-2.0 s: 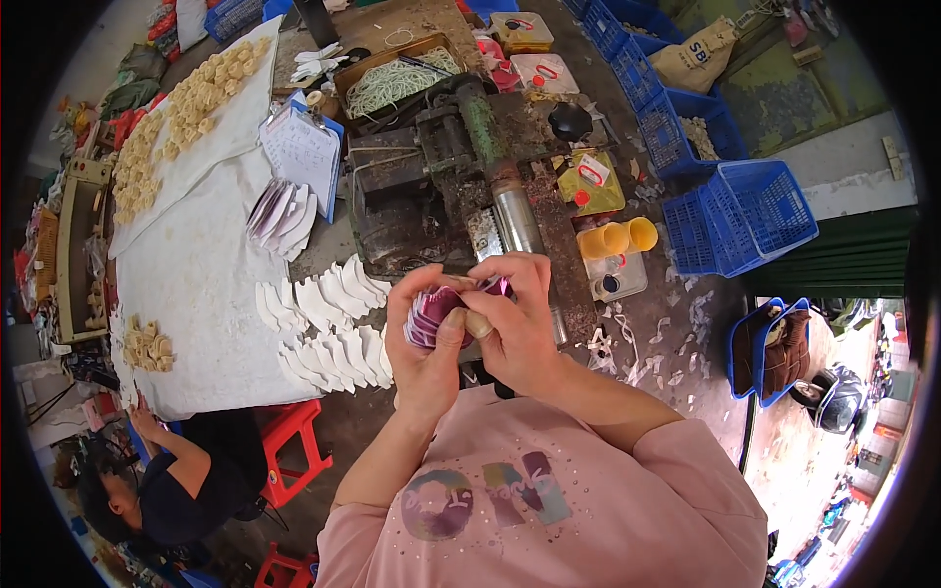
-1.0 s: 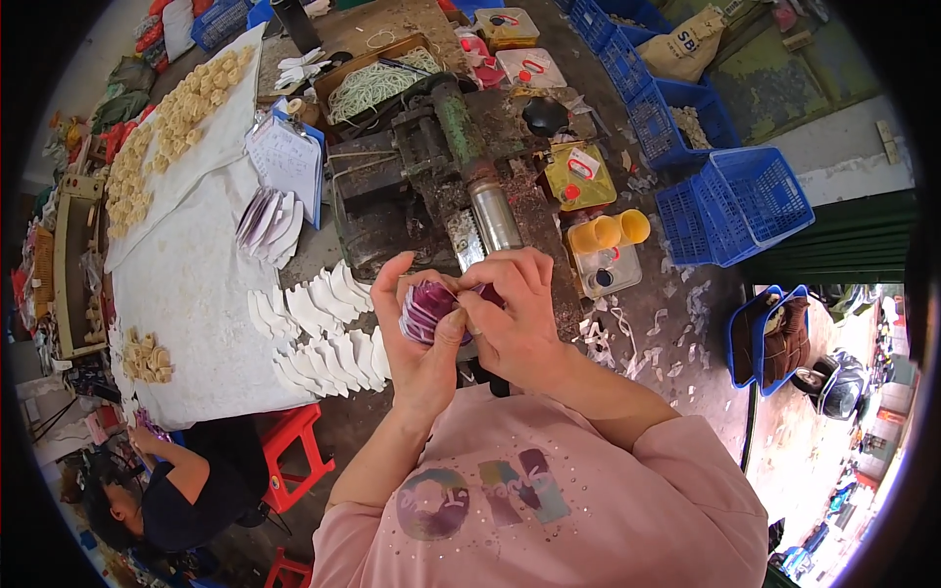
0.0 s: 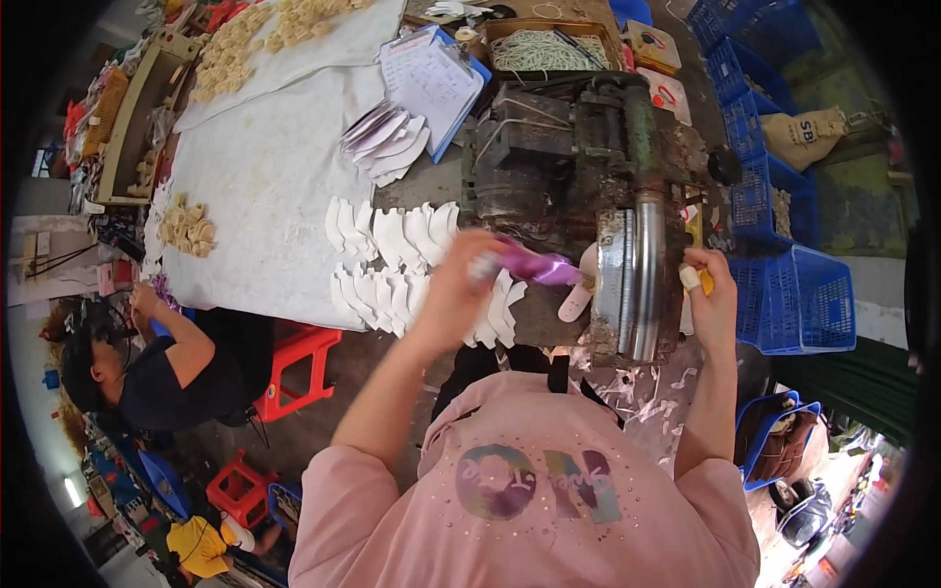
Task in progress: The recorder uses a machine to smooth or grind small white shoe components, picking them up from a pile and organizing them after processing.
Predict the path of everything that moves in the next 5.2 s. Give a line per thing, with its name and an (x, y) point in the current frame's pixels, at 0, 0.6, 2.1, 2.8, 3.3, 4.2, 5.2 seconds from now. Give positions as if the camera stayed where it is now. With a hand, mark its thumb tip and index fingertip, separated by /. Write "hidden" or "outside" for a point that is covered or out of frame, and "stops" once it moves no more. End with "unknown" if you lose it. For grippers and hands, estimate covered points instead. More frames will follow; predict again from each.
stack of purple and white shoe pieces: (482, 268) (381, 259) (560, 288) (511, 265) (586, 305) (388, 238) (558, 275)
purple shoe piece with white backing: (535, 266) (377, 227) hidden hidden hidden hidden hidden
purple shoe piece with white backing: hidden hidden (621, 275) (692, 256) (613, 293) hidden hidden
left hand: (487, 286)/(503, 249) (371, 272)/(387, 257) (590, 293)/(591, 236) (526, 257)/(511, 213) (577, 324)/(600, 286) (401, 250)/(413, 220) (586, 275)/(567, 227)
right hand: (685, 272)/(688, 255) (699, 271)/(699, 253) (585, 289)/(591, 268) (703, 275)/(707, 263) (687, 264)/(687, 245) (659, 268)/(660, 246) (592, 296)/(603, 283)

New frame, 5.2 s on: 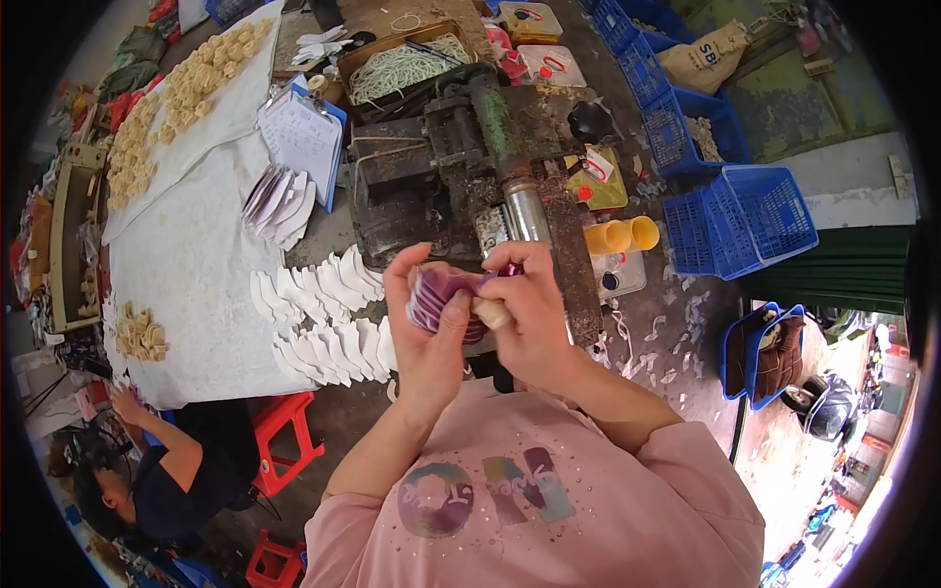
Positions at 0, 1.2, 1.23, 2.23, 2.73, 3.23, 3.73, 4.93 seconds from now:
stack of purple and white shoe pieces: (435, 301) hidden hidden (395, 308) (492, 311) (360, 306) (269, 301) (512, 321)
purple shoe piece with white backing: (494, 276) (266, 292) (266, 292) hidden hidden hidden hidden hidden
purple shoe piece with white backing: hidden hidden hidden (523, 250) (515, 290) (240, 288) hidden hidden
left hand: (462, 293)/(432, 251) (270, 321)/(275, 302) (275, 326)/(280, 309) (423, 296)/(404, 257) (484, 328)/(497, 290) (251, 320)/(251, 298) (286, 309)/(287, 285) (500, 334)/(515, 291)
right hand: (479, 308)/(482, 294) (607, 235)/(605, 214) (611, 233)/(610, 210) (548, 268)/(541, 257) (579, 250)/(575, 231) (599, 235)/(596, 218) (563, 254)/(558, 228) (576, 259)/(566, 248)

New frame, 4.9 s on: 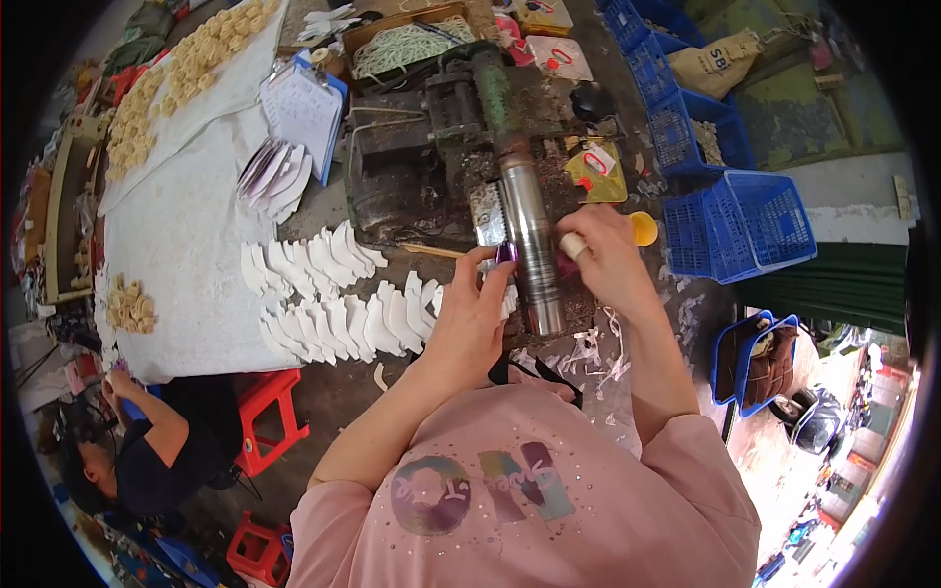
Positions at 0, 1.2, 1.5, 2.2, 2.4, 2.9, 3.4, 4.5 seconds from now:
stack of purple and white shoe pieces: (507, 301) (440, 312) (446, 298) (458, 293) (460, 288) (452, 287) (457, 287) (350, 302)
left hand: (494, 314)/(512, 270) (481, 312)/(482, 267) (469, 285)/(437, 236) (494, 297)/(429, 216) (500, 291)/(429, 216) (492, 287)/(430, 222) (498, 287)/(440, 222) (369, 304)/(369, 277)
right hand: (577, 244)/(568, 232) (474, 303)/(468, 277) (510, 290)/(517, 279) (481, 289)/(479, 266) (482, 286)/(492, 273) (477, 291)/(487, 273) (481, 287)/(484, 267) (595, 230)/(594, 210)

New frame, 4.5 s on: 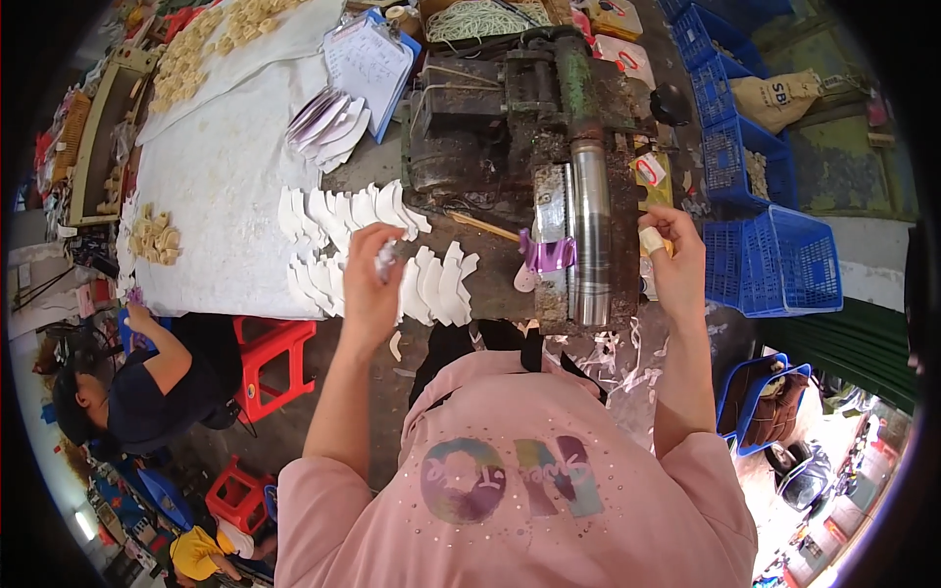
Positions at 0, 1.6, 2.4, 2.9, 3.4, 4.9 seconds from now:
stack of purple and white shoe pieces: (387, 260) (398, 298) (467, 279) (539, 277) (379, 268) (477, 259)
purple shoe piece with white backing: hidden hidden (537, 259) (617, 249) (415, 238) hidden
left hand: (406, 265)/(411, 237) (403, 305)/(402, 278) (503, 276)/(477, 218) (525, 293)/(551, 246) (385, 270)/(388, 240) (504, 254)/(476, 208)
right hand: (644, 230)/(646, 210) (651, 227)/(654, 204) (506, 278)/(506, 259) (635, 248)/(626, 241) (641, 232)/(642, 213) (545, 283)/(556, 274)

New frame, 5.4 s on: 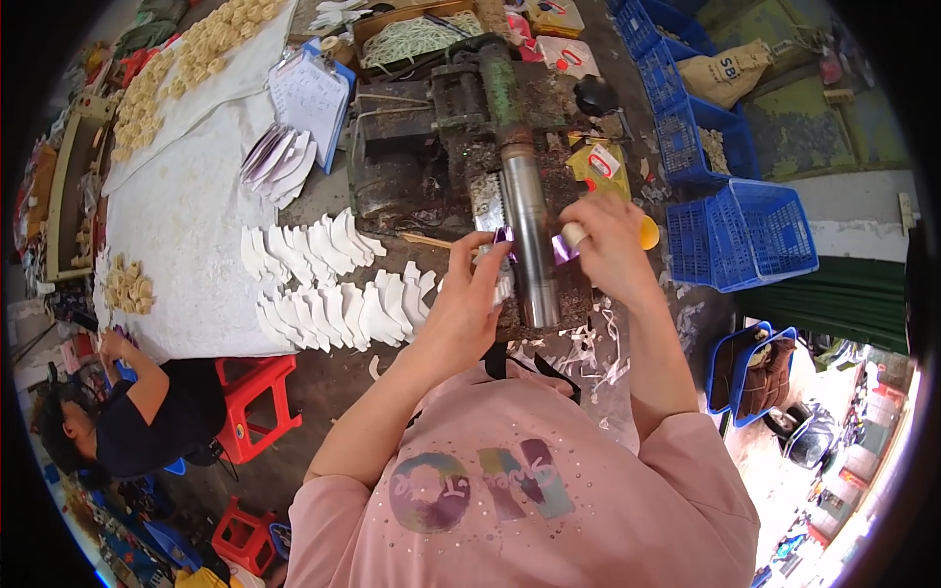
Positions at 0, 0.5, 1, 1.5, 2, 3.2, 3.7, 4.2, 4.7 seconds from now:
stack of purple and white shoe pieces: (503, 287) (406, 306) (334, 321) (409, 299) (425, 284) (424, 319) (429, 306) (370, 313) (323, 319)
purple shoe piece with white backing: (535, 244) (334, 297) hidden hidden hidden hidden hidden hidden hidden
purple shoe piece with white backing: hidden hidden hidden (449, 287) (520, 264) (484, 258) (445, 261) (340, 299) hidden
left hand: (497, 298)/(511, 251) (333, 339)/(345, 308) (354, 332)/(352, 310) (424, 299)/(439, 262) (402, 264)/(413, 229) (432, 322)/(448, 285) (443, 311)/(449, 277) (338, 337)/(346, 315) (332, 327)/(333, 302)
right hand: (568, 238)/(562, 230) (597, 221)/(595, 208) (575, 246)/(573, 226) (440, 312)/(439, 278) (530, 252)/(536, 248) (578, 218)/(584, 181) (593, 225)/(597, 196) (598, 228)/(599, 194) (596, 239)/(596, 211)

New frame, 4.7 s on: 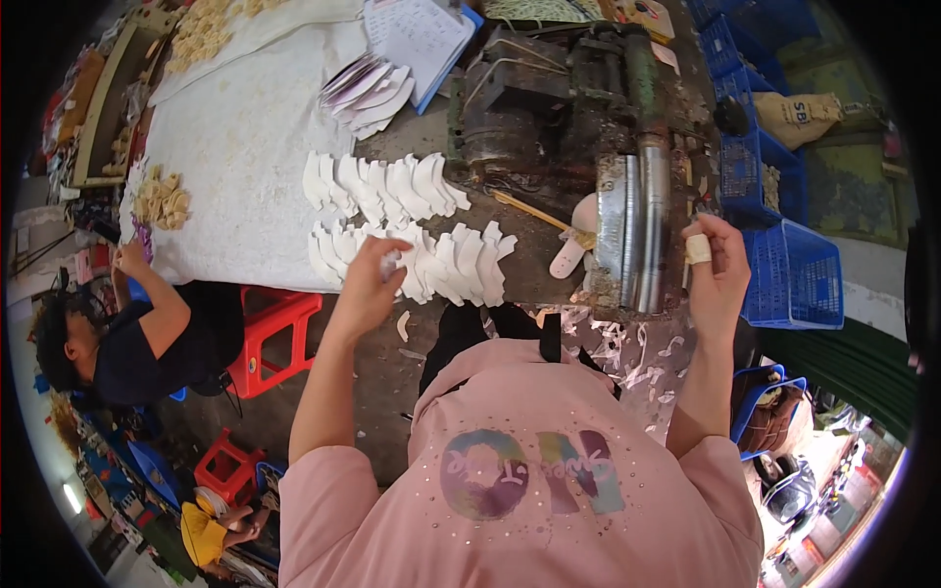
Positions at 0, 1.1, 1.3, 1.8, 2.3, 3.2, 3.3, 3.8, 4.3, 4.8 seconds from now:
stack of purple and white shoe pieces: (391, 263) (538, 248) (602, 276) (393, 234) (341, 302) (546, 257) (549, 256) (606, 276) (344, 248) (375, 298)
purple shoe piece with white backing: hidden (677, 216) (653, 249) (437, 206) (386, 262) stops
purple shoe piece with white backing: hidden hidden hidden hidden hidden (569, 243) (574, 244) (611, 225) (357, 216) (365, 260)
left hand: (398, 274)/(406, 247) (543, 255)/(563, 217) (582, 284)/(612, 237) (404, 242)/(415, 208) (371, 314)/(389, 293) (583, 254)/(567, 201) (580, 245)/(562, 199) (592, 285)/(616, 238) (353, 261)/(358, 225) (365, 312)/(382, 293)
right hand: (693, 242)/(697, 216) (704, 229)/(700, 218) (674, 240)/(669, 232) (687, 228)/(691, 206) (685, 219)/(689, 198) (570, 262)/(580, 249) (591, 265)/(600, 258) (671, 236)/(669, 223) (619, 252)/(616, 233) (434, 283)/(415, 279)

